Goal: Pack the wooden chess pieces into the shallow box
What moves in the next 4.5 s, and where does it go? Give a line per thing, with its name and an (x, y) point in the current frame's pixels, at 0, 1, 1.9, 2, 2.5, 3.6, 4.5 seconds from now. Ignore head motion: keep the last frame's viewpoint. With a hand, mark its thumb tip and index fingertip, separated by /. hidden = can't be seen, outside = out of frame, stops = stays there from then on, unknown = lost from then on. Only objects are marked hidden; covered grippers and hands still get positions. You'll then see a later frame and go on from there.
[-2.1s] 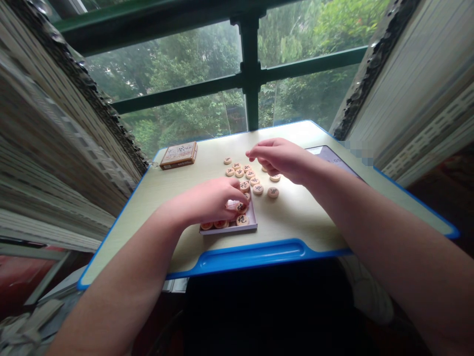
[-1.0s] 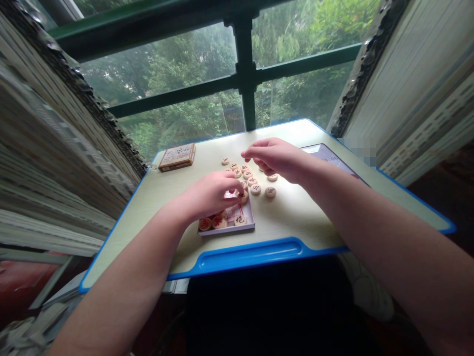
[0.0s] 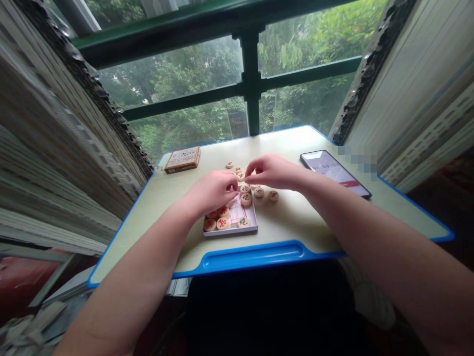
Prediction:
round wooden chess piece with black character: (244, 222) (244, 222) (244, 222) (244, 222) (244, 222) (245, 215) (248, 210)
left hand: (237, 191)/(236, 193) (240, 192)/(241, 195) (240, 192)/(240, 197) (239, 192)/(240, 196) (236, 192)/(237, 195) (241, 214)/(240, 216) (246, 211)/(245, 213)
right hand: (246, 182)/(247, 181) (248, 189)/(245, 189) (245, 205)/(243, 199) (245, 204)/(243, 200) (246, 203)/(242, 200) (249, 174)/(247, 177) (249, 171)/(248, 174)

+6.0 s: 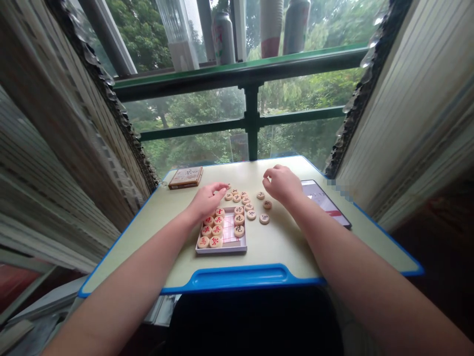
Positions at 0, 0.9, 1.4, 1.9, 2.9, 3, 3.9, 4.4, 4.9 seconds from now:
left hand: (227, 190)/(230, 189) (223, 181)/(232, 187) (228, 185)/(235, 196) (231, 189)/(238, 204) (237, 204)/(236, 209) (234, 199)/(237, 207) (229, 189)/(236, 195) (234, 195)/(235, 204) (234, 195)/(234, 204)
right hand: (266, 180)/(263, 181) (263, 195)/(262, 196) (258, 198)/(256, 197) (253, 210)/(250, 205) (247, 198)/(244, 198) (248, 196)/(244, 194) (248, 195)/(243, 195) stops

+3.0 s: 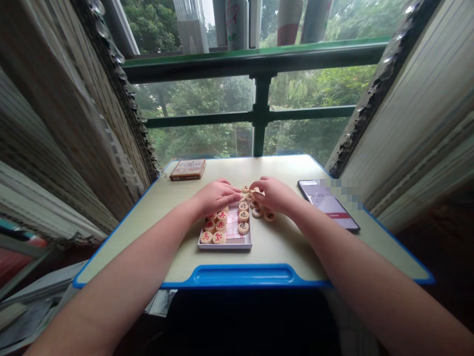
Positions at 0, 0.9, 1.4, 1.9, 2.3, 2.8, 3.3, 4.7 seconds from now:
left hand: (242, 194)/(243, 202) (237, 183)/(241, 189) (241, 190)/(240, 199) (240, 190)/(239, 199) (237, 181)/(240, 194) (240, 187)/(242, 195) (236, 188)/(227, 201) (232, 196)/(229, 198)
right hand: (254, 191)/(249, 189) (254, 190)/(248, 191) (255, 191)/(248, 193) (255, 193)/(249, 194) (254, 196)/(250, 196) (254, 192)/(247, 192) (258, 192)/(259, 191) (261, 192)/(255, 190)

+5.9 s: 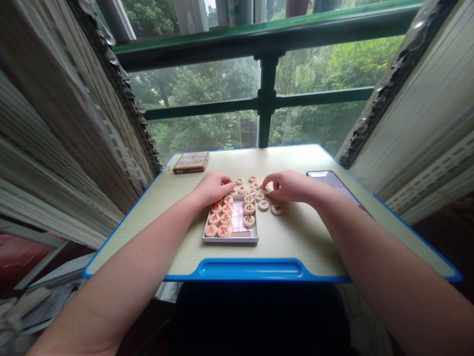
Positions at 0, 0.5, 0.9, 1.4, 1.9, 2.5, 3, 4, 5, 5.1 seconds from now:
round wooden chess piece with dark character: (268, 192) (265, 189) (254, 214) (249, 211) hidden hidden hidden (236, 223) stops
left hand: (237, 184)/(233, 189) (240, 180)/(238, 182) (241, 182)/(237, 184) (242, 176)/(235, 188) (247, 192)/(243, 198) (247, 201)/(243, 205) (245, 198)/(242, 203) (242, 193)/(241, 197) (241, 184)/(242, 186) (241, 178)/(242, 181)
right hand: (270, 195)/(263, 188) (265, 196)/(264, 190) (255, 225)/(256, 219) (252, 225)/(252, 216) (250, 223)/(251, 219) (254, 204)/(254, 199) (251, 223)/(251, 217) (245, 211)/(244, 205) (241, 203)/(241, 201) (243, 196)/(244, 192)

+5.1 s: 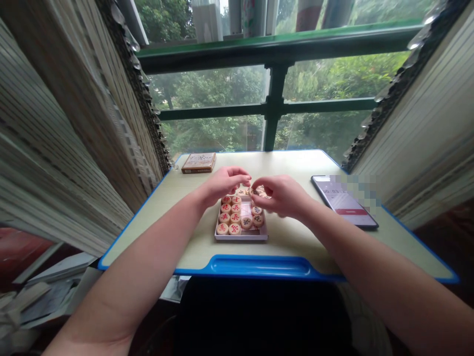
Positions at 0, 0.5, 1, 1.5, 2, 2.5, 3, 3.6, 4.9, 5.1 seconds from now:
round wooden chess piece with dark character: (247, 222) (247, 222) (247, 222) (247, 222) (247, 222) (247, 222) (247, 222) (246, 221) (250, 174) (249, 180)
round wooden chess piece with black character: (247, 183) (256, 181) (256, 184) (254, 188) (258, 208) stops
left hand: (250, 180)/(251, 182) (255, 184)/(255, 186) (255, 183)/(254, 192) (254, 185)/(252, 190) (248, 202)/(243, 207) (247, 211)/(247, 217) (247, 211)/(250, 218) (247, 215)/(248, 218) (254, 180)/(254, 178) (255, 185)/(256, 184)
right hand: (252, 196)/(252, 193) (254, 187)/(255, 176) (255, 190)/(256, 182) (254, 193)/(253, 183) (260, 213)/(257, 207) (258, 213)/(259, 208) (259, 211)/(260, 208) (259, 204)/(262, 203) (259, 179)/(255, 174) (254, 185)/(253, 181)

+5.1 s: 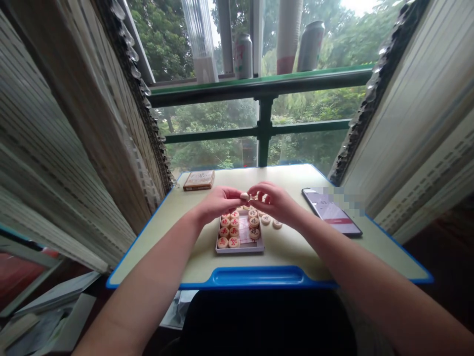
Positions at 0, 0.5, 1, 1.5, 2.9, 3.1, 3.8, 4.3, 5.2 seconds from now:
round wooden chess piece with dark character: (244, 197) (246, 200) (247, 203) (247, 213) (251, 230) (251, 231) (251, 229) (244, 233) hidden
left hand: (250, 201)/(252, 200) (249, 207)/(250, 203) (249, 212)/(254, 205) (253, 221)/(254, 211) (254, 237)/(251, 232) (254, 238)/(251, 233) (253, 237)/(254, 230) (250, 237)/(241, 236) (255, 234)/(253, 229)
right hand: (249, 201)/(248, 198) (253, 204)/(251, 203) (252, 208)/(248, 205) (264, 198)/(255, 200) (261, 198)/(256, 204) stops

